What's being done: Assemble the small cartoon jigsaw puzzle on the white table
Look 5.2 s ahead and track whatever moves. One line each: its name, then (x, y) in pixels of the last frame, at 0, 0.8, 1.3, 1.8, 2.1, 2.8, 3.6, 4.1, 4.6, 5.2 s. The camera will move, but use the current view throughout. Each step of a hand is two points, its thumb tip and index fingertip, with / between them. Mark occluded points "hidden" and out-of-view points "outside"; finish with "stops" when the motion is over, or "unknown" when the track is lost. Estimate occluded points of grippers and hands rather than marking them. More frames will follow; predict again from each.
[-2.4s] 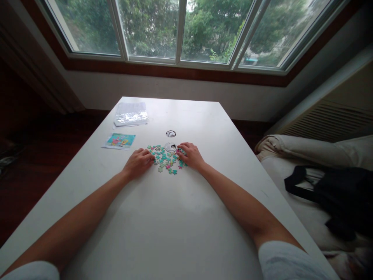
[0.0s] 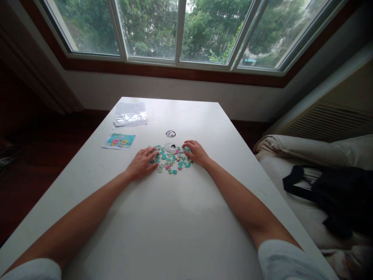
left hand: (157, 164)/(160, 153) (166, 162)/(168, 151) (169, 171)/(173, 168) (170, 173)/(177, 161) (169, 169)/(173, 165) (168, 173)/(174, 167) (165, 168)/(165, 167) (165, 166)/(167, 164) (169, 175)/(175, 173) (168, 165)/(173, 160)
right hand: (185, 151)/(182, 148) (183, 153)/(179, 152) (187, 154)/(182, 152) (185, 155)/(183, 152) (188, 156)/(184, 152) (192, 147)/(191, 143) (196, 146)/(196, 146) (185, 152)/(188, 150) (180, 159)/(179, 157) (177, 160)/(176, 158)

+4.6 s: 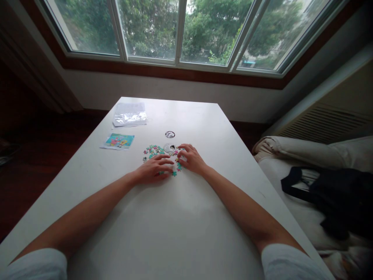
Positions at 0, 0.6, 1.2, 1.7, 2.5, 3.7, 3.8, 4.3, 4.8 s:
left hand: (168, 176)/(174, 173) (167, 165)/(172, 160) (166, 164)/(169, 164) (166, 163)/(170, 163) (166, 164)/(171, 163) (166, 165)/(171, 163) (166, 167)/(172, 163) (167, 170)/(173, 162) (167, 172)/(174, 164)
right hand: (179, 160)/(178, 158) (176, 161)/(175, 159) (175, 162)/(176, 161) (173, 162)/(174, 161) (173, 162)/(172, 161) (172, 162)/(173, 162) (173, 162)/(173, 163) (196, 153)/(194, 152) (193, 155)/(194, 154)

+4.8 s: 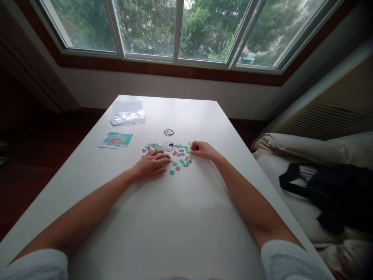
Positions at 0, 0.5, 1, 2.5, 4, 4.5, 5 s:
yellow patterned jigsaw piece: (190, 150) (183, 150) (179, 151) (173, 158) (169, 156) stops
left hand: (166, 170)/(172, 162) (165, 168)/(171, 163) (164, 165)/(170, 163) (163, 166)/(170, 163) (165, 167)/(171, 160) (160, 160)/(164, 150) (161, 162)/(161, 148)
right hand: (192, 153)/(192, 152) (183, 151)/(183, 149) (180, 153)/(178, 151) (177, 154)/(174, 155) (174, 161)/(178, 159) (168, 167)/(171, 161) (174, 159)/(179, 154)

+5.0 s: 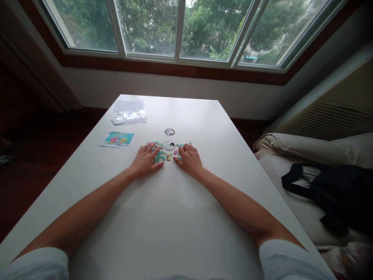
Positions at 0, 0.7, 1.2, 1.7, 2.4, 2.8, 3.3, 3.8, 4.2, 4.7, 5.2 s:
left hand: (162, 162)/(162, 148) (160, 160)/(161, 146) (158, 155)/(158, 144) (158, 157)/(157, 143) (157, 156)/(157, 143) (157, 156)/(158, 144) (157, 156)/(158, 144) (150, 147)/(154, 145) (146, 146)/(151, 146) (141, 144)/(146, 144) (142, 148)/(150, 149)
right hand: (175, 158)/(180, 153) (185, 145)/(186, 144) (190, 153)/(187, 142) (188, 165)/(184, 144) (188, 155)/(187, 141) (183, 152)/(181, 144) (178, 161)/(174, 149) (178, 162)/(174, 151) (173, 167)/(168, 161) (174, 166)/(170, 164) (173, 166)/(171, 165)

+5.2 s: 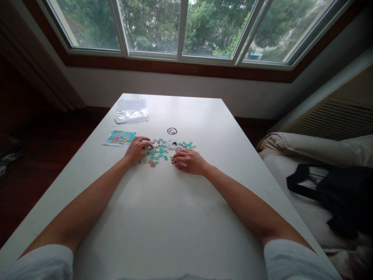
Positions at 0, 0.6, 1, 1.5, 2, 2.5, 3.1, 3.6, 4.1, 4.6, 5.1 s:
teal jigsaw piece: hidden hidden hidden hidden hidden hidden (150, 150) (165, 159) (172, 168) (174, 166) (182, 158)
left hand: (145, 147)/(153, 147) (146, 148)/(146, 148) (148, 151)/(146, 153) (150, 154)/(146, 156) (148, 153)/(148, 157) (149, 156)/(147, 156) (149, 154)/(151, 152) (165, 162)/(165, 159) (167, 162)/(168, 163) (154, 149)/(156, 147) (152, 149)/(153, 147)
right hand: (176, 165)/(174, 164) (176, 166)/(173, 164) (176, 165)/(171, 161) (177, 161)/(174, 158) (178, 159)/(176, 157) (178, 158)/(176, 158) (178, 158)/(176, 158) (177, 159)/(176, 160) (176, 160)/(176, 161) (176, 168)/(175, 168) (184, 159)/(183, 160)

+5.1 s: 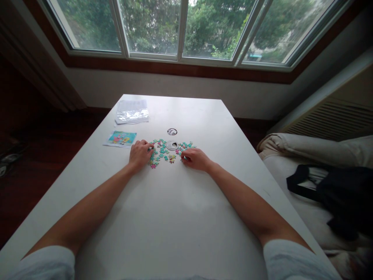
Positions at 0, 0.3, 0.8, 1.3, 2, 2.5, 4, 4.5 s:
multicolored jigsaw piece: hidden hidden (152, 149) (154, 149) (164, 153) (170, 156) stops
left hand: (153, 150)/(154, 148) (152, 149)/(154, 147) (152, 150)/(154, 148) (151, 150)/(153, 149) (162, 155)/(163, 154) (168, 157)/(169, 157) stops
right hand: (184, 160)/(184, 161) (183, 159)/(184, 161) (182, 158)/(183, 161) (180, 159)/(180, 161) (178, 164)/(173, 163) stops

